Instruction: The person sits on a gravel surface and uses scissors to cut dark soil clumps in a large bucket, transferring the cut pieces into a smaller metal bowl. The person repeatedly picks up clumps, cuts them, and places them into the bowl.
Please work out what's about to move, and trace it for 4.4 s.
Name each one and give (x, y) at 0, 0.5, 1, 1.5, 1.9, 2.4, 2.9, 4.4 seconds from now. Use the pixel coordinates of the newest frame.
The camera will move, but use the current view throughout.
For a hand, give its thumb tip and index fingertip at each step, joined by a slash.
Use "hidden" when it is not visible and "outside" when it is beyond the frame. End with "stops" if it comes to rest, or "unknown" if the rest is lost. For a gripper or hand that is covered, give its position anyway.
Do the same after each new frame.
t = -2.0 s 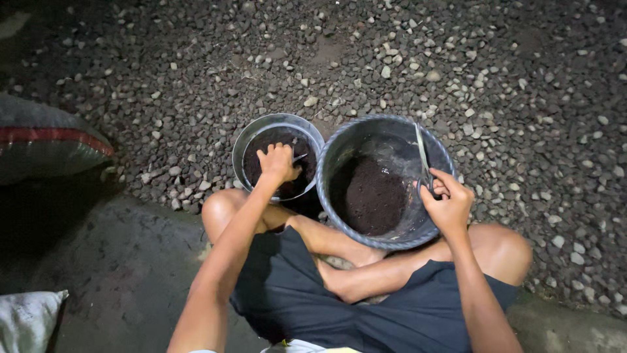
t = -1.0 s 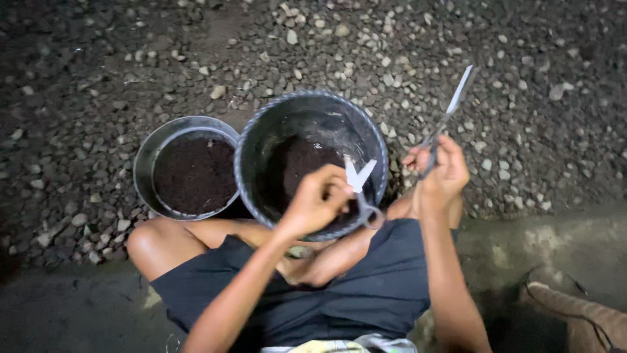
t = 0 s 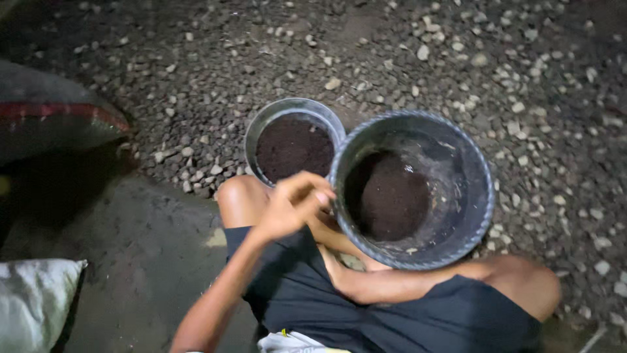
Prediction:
large dark-handled scissors: (488, 183) (469, 188) (449, 193) (380, 209) (380, 215) (397, 207) (392, 191) (402, 196)
small scissors with shiny blades: (489, 274) (519, 352) stops
dark fibrous soil clump: hidden hidden hidden (280, 162) (284, 170) (273, 134) (297, 123) (369, 155)
left hand: (324, 197)/(327, 191) (292, 175)/(290, 158) (289, 155)/(288, 151) (288, 173)/(292, 152) (286, 175)/(293, 165) (283, 136)/(283, 130) (298, 122)/(298, 114) (372, 155)/(371, 149)
right hand: (612, 277)/(622, 274) (599, 282)/(608, 277) (435, 227)/(448, 208) (376, 228)/(391, 209) (370, 241)/(385, 218) (416, 224)/(401, 201) (384, 220)/(396, 189) (398, 200)/(383, 202)

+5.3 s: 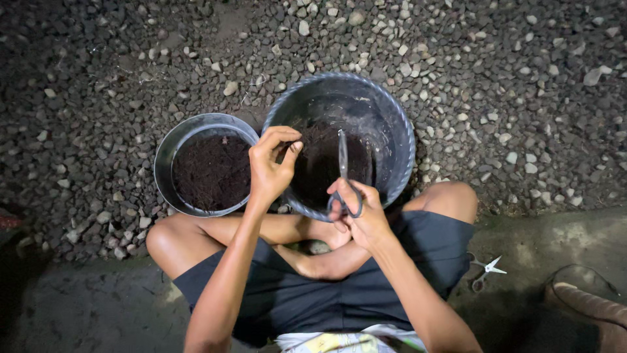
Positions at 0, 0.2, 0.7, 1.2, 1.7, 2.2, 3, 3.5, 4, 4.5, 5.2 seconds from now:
large dark-handled scissors: (344, 176) (348, 182) (345, 172) (345, 168) (353, 167) (359, 180) (377, 165) (390, 169) (376, 174) (363, 178) (352, 181)
dark fibrous soil clump: (296, 146) (295, 144) (302, 143) (320, 144) (329, 148) (331, 148) (318, 142) (294, 131) (298, 130) (297, 133) (297, 135)
left hand: (298, 144)/(298, 138) (296, 143)/(295, 136) (301, 144)/(303, 136) (309, 148)/(317, 139) (315, 149)/(325, 141) (316, 148)/(327, 142) (311, 145)/(315, 137) (292, 131)/(289, 123) (295, 131)/(292, 124) (296, 133)/(294, 127) (298, 134)/(295, 127)
right hand: (346, 179)/(332, 192) (341, 192)/(332, 197) (335, 188)/(336, 196) (338, 190)/(335, 186) (352, 184)/(346, 188) (350, 192)/(353, 197) (374, 173)/(364, 186) (399, 190)/(402, 170) (368, 175)/(378, 173) (379, 170)/(389, 168) (368, 172)/(374, 160)

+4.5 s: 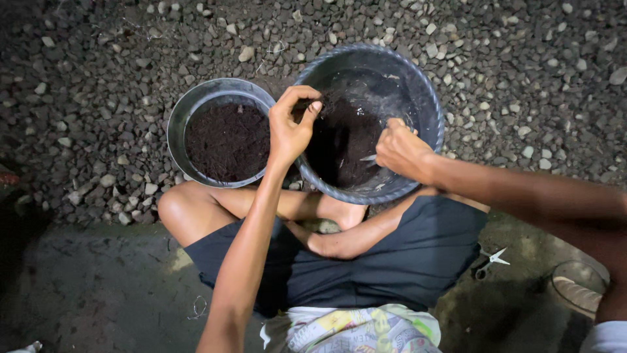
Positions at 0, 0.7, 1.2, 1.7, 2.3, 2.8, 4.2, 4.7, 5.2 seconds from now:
large dark-handled scissors: (377, 158) (366, 160) (365, 159) (401, 141) (360, 144) (359, 138) (349, 140) stops
dark fibrous soil clump: (317, 104) (319, 106) (320, 104) (320, 107) (336, 110) (325, 107) (327, 124) stops
left hand: (317, 104)/(315, 97) (319, 105)/(317, 98) (319, 105)/(318, 97) (317, 105)/(316, 98) (337, 109)/(335, 103) (325, 105)/(323, 100) (329, 126)/(328, 120) (328, 121)/(328, 117) (327, 121)/(326, 119)
right hand: (395, 150)/(406, 149) (383, 151)/(391, 140) (383, 156)/(390, 149) (422, 147)/(420, 139) (348, 167)/(351, 162) (348, 152)/(349, 159) (336, 157)/(341, 161) (340, 164)/(344, 165) (338, 162)/(344, 165)

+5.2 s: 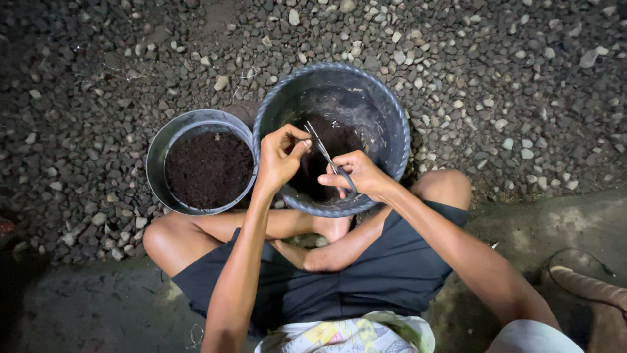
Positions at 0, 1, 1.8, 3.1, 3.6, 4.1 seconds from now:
large dark-handled scissors: (330, 162) (326, 155) (342, 147) (348, 156) (336, 156) (364, 140)
dark fibrous soil clump: (308, 142) (301, 139) (301, 143) (311, 128) (313, 135) hidden
left hand: (308, 142)/(307, 140) (304, 139)/(299, 136) (309, 144)/(291, 135) (316, 128)/(307, 124) (316, 136)/(311, 138) (297, 142)/(302, 125)
right hand: (321, 180)/(328, 183) (318, 170)/(324, 174) (333, 168)/(339, 170) (341, 173)/(347, 175) (328, 166)/(338, 176) (354, 160)/(359, 162)

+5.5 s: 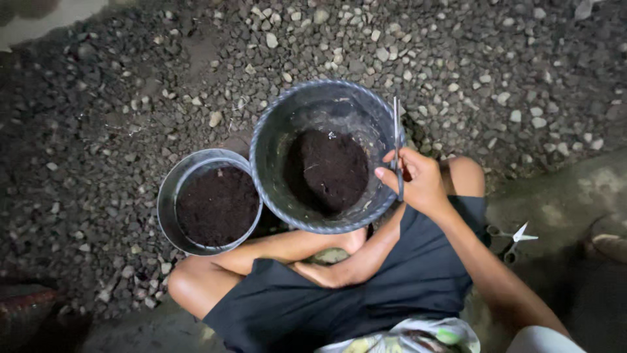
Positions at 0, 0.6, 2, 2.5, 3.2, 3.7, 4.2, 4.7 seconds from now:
large dark-handled scissors: (398, 149) (397, 142) (303, 193) (309, 169) (317, 162) (303, 173) (305, 171) (340, 161)
small dark soil clump: hidden hidden (271, 145) (289, 145) (283, 142) (286, 150) (282, 151) hidden
left hand: (157, 136)/(155, 115) (166, 268)/(157, 258) (269, 151)/(266, 147) (292, 145)/(290, 144) (284, 140)/(279, 142) (287, 148)/(282, 155) (281, 150)/(277, 155) (218, 189)/(210, 170)
right hand: (378, 170)/(385, 159) (379, 171)/(384, 160) (307, 214)/(295, 202) (304, 189)/(302, 182) (317, 170)/(306, 179) (302, 188)/(296, 188) (303, 187)/(302, 189) (344, 187)/(341, 156)

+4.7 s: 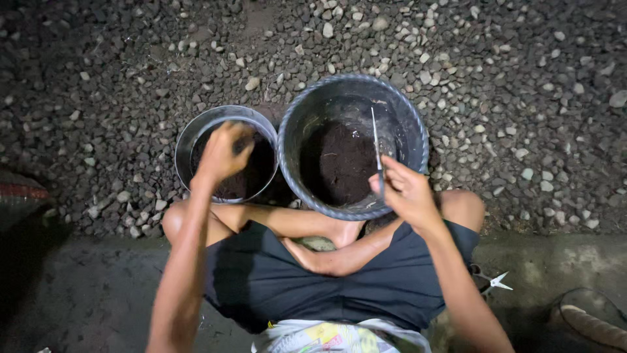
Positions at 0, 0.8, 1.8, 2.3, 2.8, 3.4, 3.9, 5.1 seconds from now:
large dark-handled scissors: (378, 160) (408, 162) (389, 170) (368, 180) (365, 184) (317, 203) (341, 159) (350, 154)
large dark fibrous soil clump: hidden hidden (210, 136) (185, 118) (199, 137) (268, 91) (323, 108) (327, 108)
left hand: (254, 151)/(253, 132) (236, 194)/(229, 150) (221, 143)/(216, 127) (198, 106)/(186, 120) (210, 130)/(202, 128) (271, 72)/(271, 80) (335, 93)/(329, 98) (340, 98)/(330, 103)
right hand: (375, 185)/(380, 156) (407, 189)/(402, 160) (403, 192)/(381, 170) (380, 202)/(360, 184) (375, 206)/(357, 190) (318, 224)/(312, 202) (330, 178)/(332, 163) (350, 166)/(337, 168)

